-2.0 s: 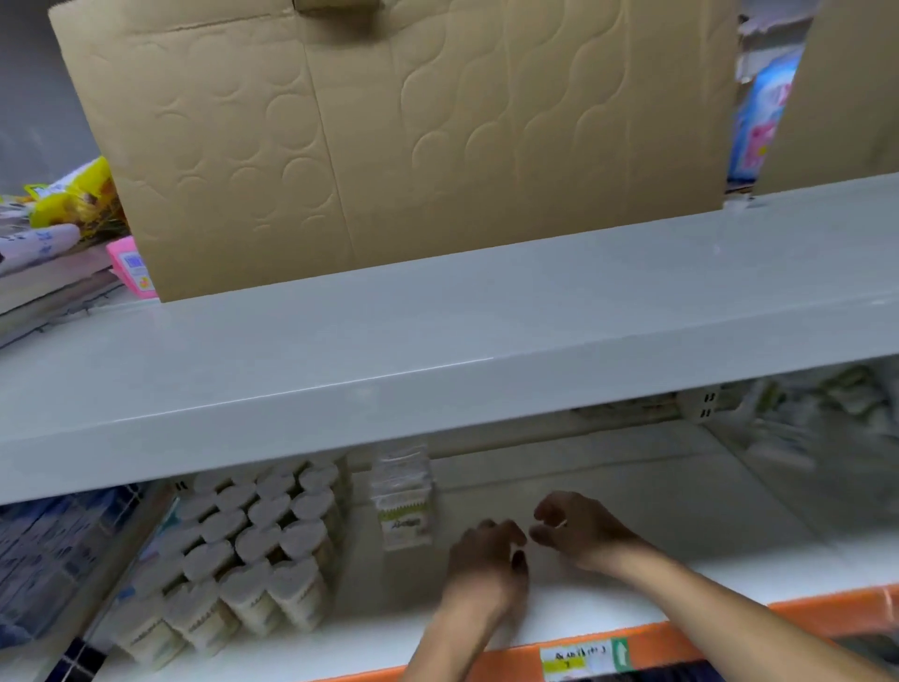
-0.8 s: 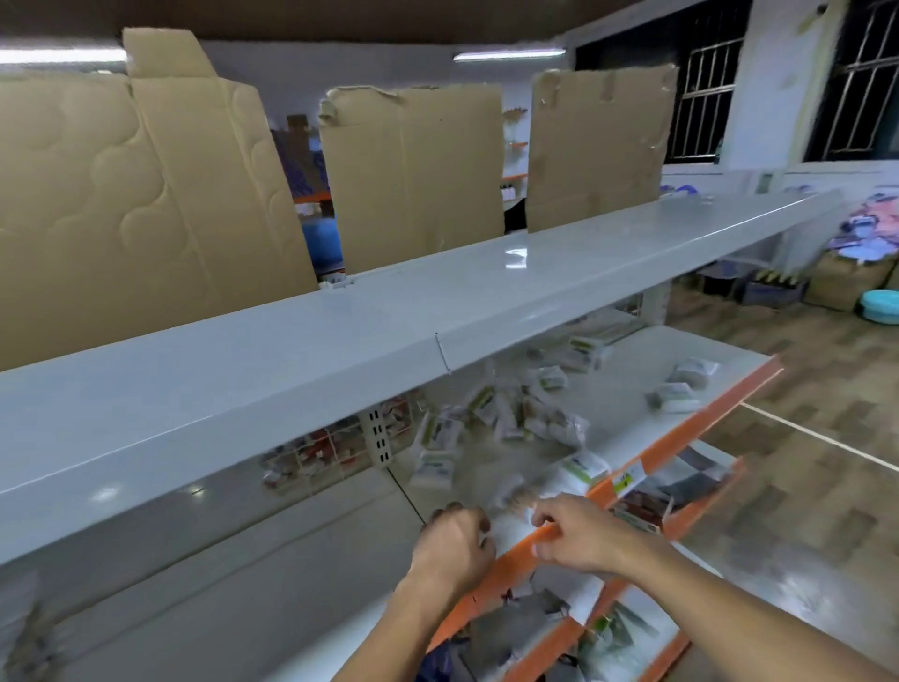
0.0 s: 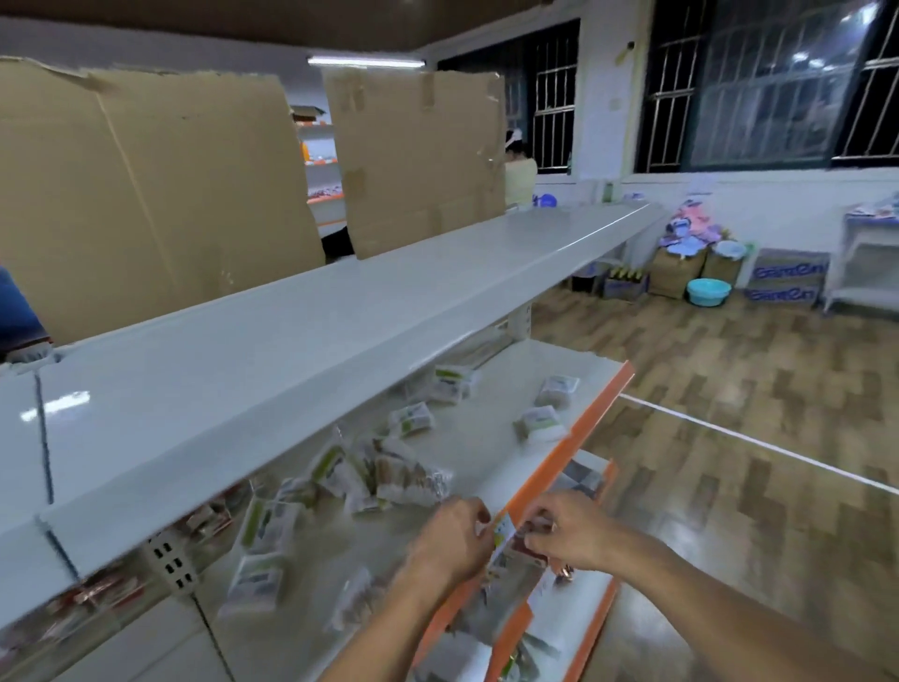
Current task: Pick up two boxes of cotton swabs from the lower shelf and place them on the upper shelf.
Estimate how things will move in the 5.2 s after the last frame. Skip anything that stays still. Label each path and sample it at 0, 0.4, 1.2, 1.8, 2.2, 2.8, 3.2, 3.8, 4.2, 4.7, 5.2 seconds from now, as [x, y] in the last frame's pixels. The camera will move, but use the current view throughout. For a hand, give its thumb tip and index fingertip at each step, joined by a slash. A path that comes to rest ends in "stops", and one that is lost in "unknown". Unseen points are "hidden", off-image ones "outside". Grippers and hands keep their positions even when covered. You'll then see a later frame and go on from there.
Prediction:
green-and-white cotton swab pack: [541, 423] [541, 423] [541, 423] [528, 419] [499, 424] [491, 447] [485, 452] [437, 492] [397, 572] outside outside
green-and-white cotton swab pack: [558, 389] [558, 389] [558, 389] [551, 388] [524, 390] [502, 414] [502, 420] [452, 444] [408, 500] [302, 657] outside
left hand: [490, 522]/[486, 512] [522, 442]/[518, 436] [540, 411]/[509, 417] [537, 422]/[520, 419] [502, 413]/[496, 420] [506, 447]/[492, 434] [492, 454]/[471, 451] [446, 495]/[413, 506] [403, 578]/[379, 583] outside outside
right hand: [528, 538]/[525, 529] [544, 453]/[541, 440] [569, 383]/[577, 379] [549, 386]/[576, 379] [530, 394]/[526, 387] [508, 418]/[505, 411] [509, 424]/[503, 415] [467, 445]/[457, 438] [425, 493]/[401, 480] [323, 653]/[302, 629] outside

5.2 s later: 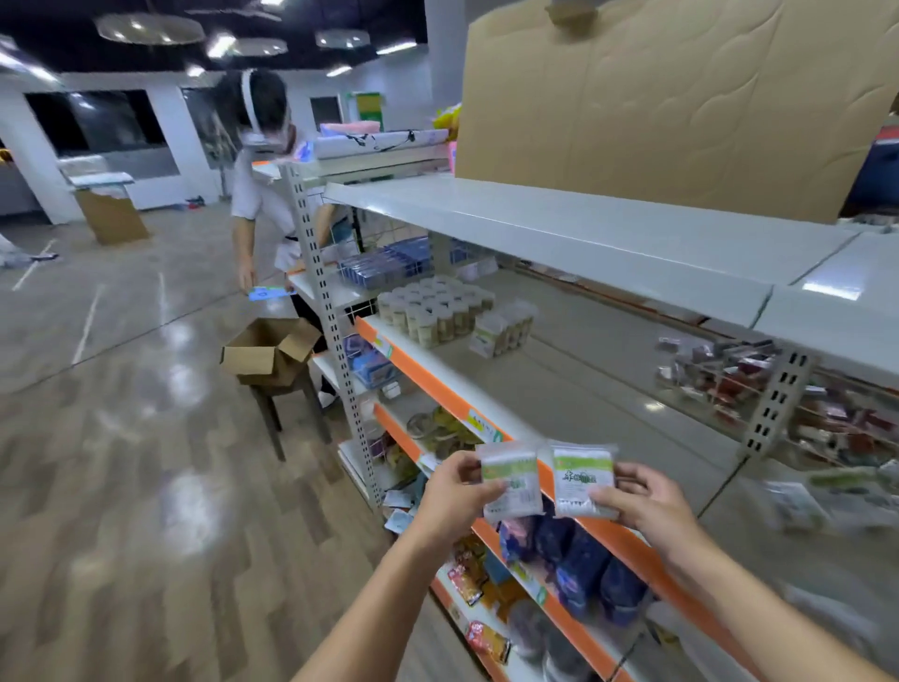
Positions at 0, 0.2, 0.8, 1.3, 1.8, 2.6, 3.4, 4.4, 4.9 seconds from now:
green-and-white cotton swab pack: [511, 481] [477, 462] [444, 387] [454, 360] [462, 337] [471, 337] stops
green-and-white cotton swab pack: [583, 481] [545, 463] [496, 392] [496, 367] [486, 347] [465, 344] stops
left hand: [503, 484]/[494, 467] [470, 467]/[463, 451] [438, 394]/[433, 383] [452, 363]/[444, 356] [459, 342]/[457, 330] [451, 344]/[459, 331] [437, 358]/[448, 353] [533, 419]/[549, 426] [624, 497]/[645, 504]
right hand: [592, 497]/[599, 474] [552, 476]/[558, 454] [499, 403]/[505, 390] [497, 375]/[508, 367] [488, 358]/[498, 350] [465, 359]/[477, 349] [462, 351]/[477, 351] [548, 449]/[576, 449] [647, 557]/[682, 559]

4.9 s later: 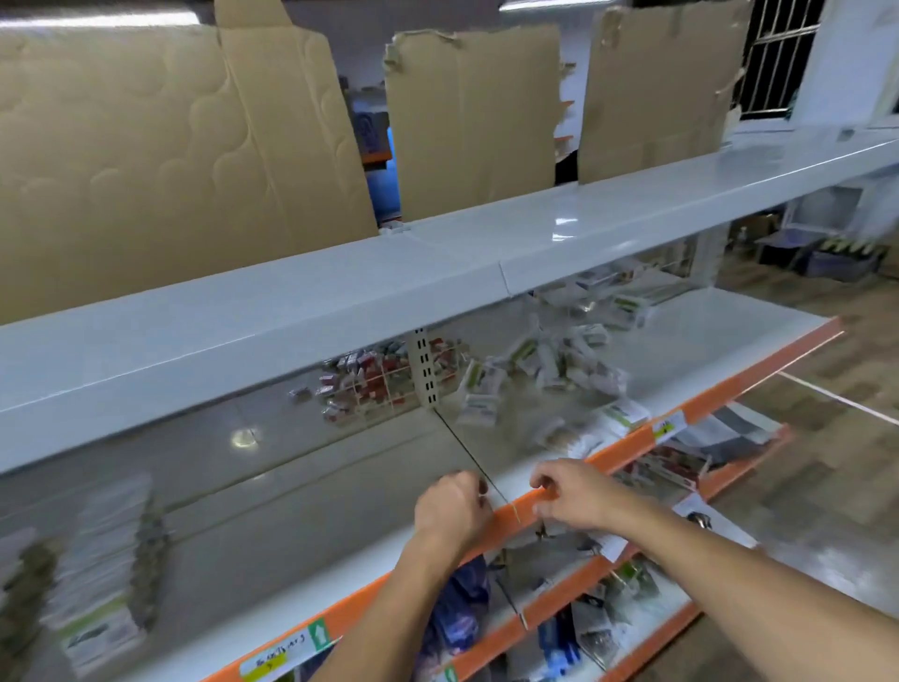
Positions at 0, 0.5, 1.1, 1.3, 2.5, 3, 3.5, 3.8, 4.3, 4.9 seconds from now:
green-and-white cotton swab pack: [583, 371] [583, 371] [583, 371] [583, 371] [584, 359] [615, 367] [607, 375] [610, 370] [594, 361] [539, 415]
green-and-white cotton swab pack: [608, 381] [608, 381] [608, 381] [608, 381] [625, 364] [630, 369] [629, 367] [630, 366] [619, 354] [556, 391]
left hand: [479, 495]/[483, 484] [570, 443]/[565, 440] [588, 385]/[593, 381] [585, 378]/[590, 376] [588, 367]/[553, 351] [636, 375]/[606, 369] [612, 377]/[577, 370] [614, 379]/[592, 369] [598, 379]/[578, 373] [538, 422]/[507, 428]
right hand: [532, 504]/[532, 482] [617, 461]/[611, 444] [633, 389]/[629, 379] [623, 381]/[624, 372] [623, 351]/[621, 360] [631, 356]/[632, 365] [633, 360]/[633, 364] [633, 361]/[629, 364] [623, 347]/[617, 348] [564, 392]/[566, 389]

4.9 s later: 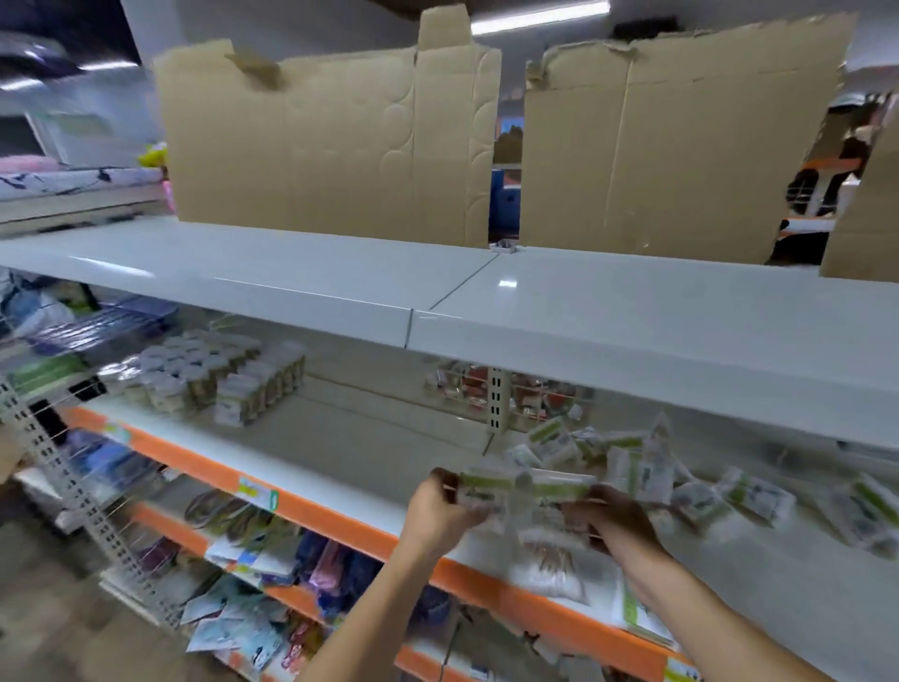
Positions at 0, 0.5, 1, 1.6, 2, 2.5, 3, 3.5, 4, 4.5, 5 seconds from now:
green-and-white cotton swab pack: [485, 498] [324, 487] [246, 475] [288, 415] [313, 393] [322, 373] [327, 366] stops
green-and-white cotton swab pack: [560, 502] [397, 500] [325, 477] [334, 417] [335, 420] [332, 414] [341, 398] [324, 376] stops
left hand: [494, 507]/[464, 487] [320, 507]/[304, 493] [238, 493]/[230, 477] [277, 419]/[275, 412] [303, 399]/[303, 395] [322, 380]/[316, 373] [316, 389]/[318, 378] [296, 409]/[307, 390] [292, 415]/[307, 410] [326, 426]/[338, 420] [385, 452]/[399, 444]
right hand: [565, 509]/[572, 509] [398, 506]/[406, 496] [323, 480]/[335, 469] [335, 420]/[339, 415] [334, 423]/[340, 416] [331, 418]/[337, 414] [340, 405]/[349, 397] [322, 386]/[331, 374] [329, 391]/[347, 388] [357, 448]/[382, 431] [407, 500]/[437, 484]

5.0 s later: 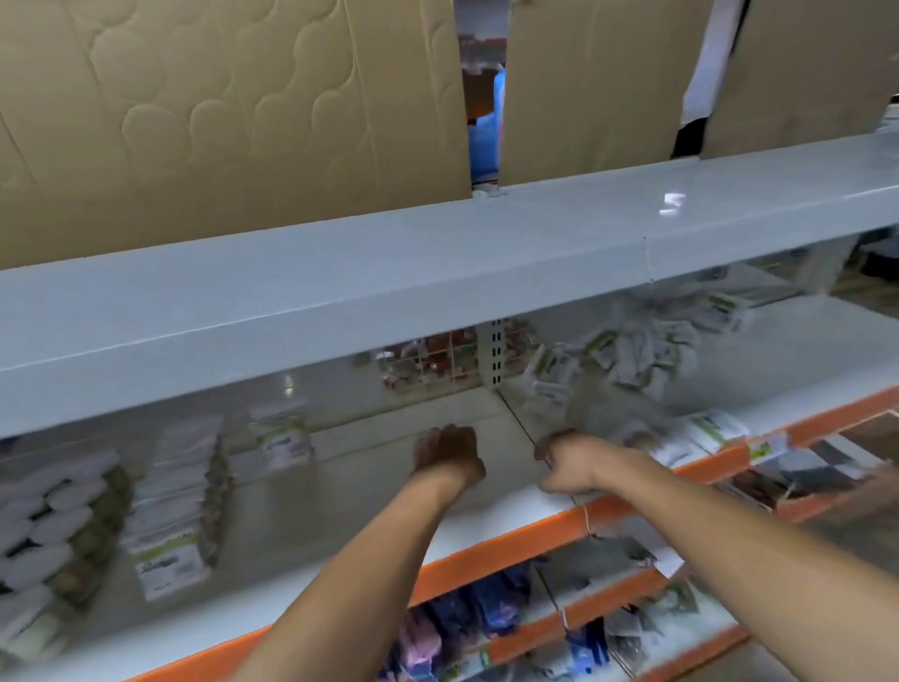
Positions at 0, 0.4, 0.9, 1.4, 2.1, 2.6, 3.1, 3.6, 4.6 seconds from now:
green-and-white cotton swab pack: hidden [663, 354] [663, 354] [663, 354] [663, 354] [693, 371] [684, 382] [689, 387] [682, 373]
green-and-white cotton swab pack: [677, 333] [677, 333] [677, 333] [677, 333] [677, 333] [677, 333] [677, 333] [705, 359] [752, 376]
left hand: [473, 454]/[470, 441] [592, 458]/[582, 444] [701, 439]/[682, 428] [721, 383]/[710, 375] [694, 368]/[683, 350] [696, 364]/[686, 351] [704, 374]/[677, 369] [733, 375]/[687, 380] [723, 373]/[702, 365]
right hand: [542, 477]/[536, 449] [655, 488]/[639, 465] [770, 484]/[764, 472] [777, 403]/[764, 391] [752, 363]/[736, 354] [731, 354]/[708, 341] [708, 345]/[687, 330] [723, 347]/[720, 351] [765, 359]/[756, 349]

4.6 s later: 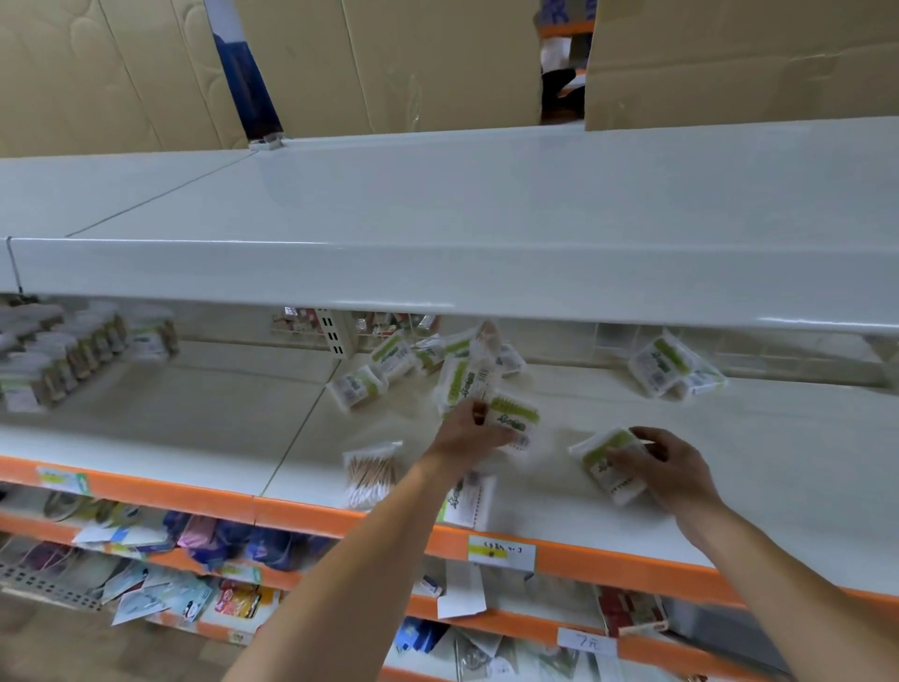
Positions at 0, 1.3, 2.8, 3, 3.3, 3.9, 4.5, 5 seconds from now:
green-and-white cotton swab pack: [511, 420] [264, 439] [79, 400] [95, 384] [106, 366] [121, 346] [104, 335] [104, 335]
green-and-white cotton swab pack: [614, 464] [358, 432] [156, 382] [162, 372] [161, 360] [143, 359] [123, 355] [114, 357]
left hand: [518, 440]/[505, 420] [269, 458]/[249, 449] [87, 410]/[76, 407] [103, 395]/[93, 393] [112, 376]/[102, 370] [128, 356]/[126, 345] [90, 375]/[90, 353] [109, 387]/[127, 379]
right hand: [611, 449]/[625, 431] [343, 433]/[356, 424] [138, 381]/[161, 371] [149, 373]/[165, 364] [154, 360]/[163, 353] [140, 361]/[158, 353] [122, 358]/[144, 346] [146, 370]/[173, 359]

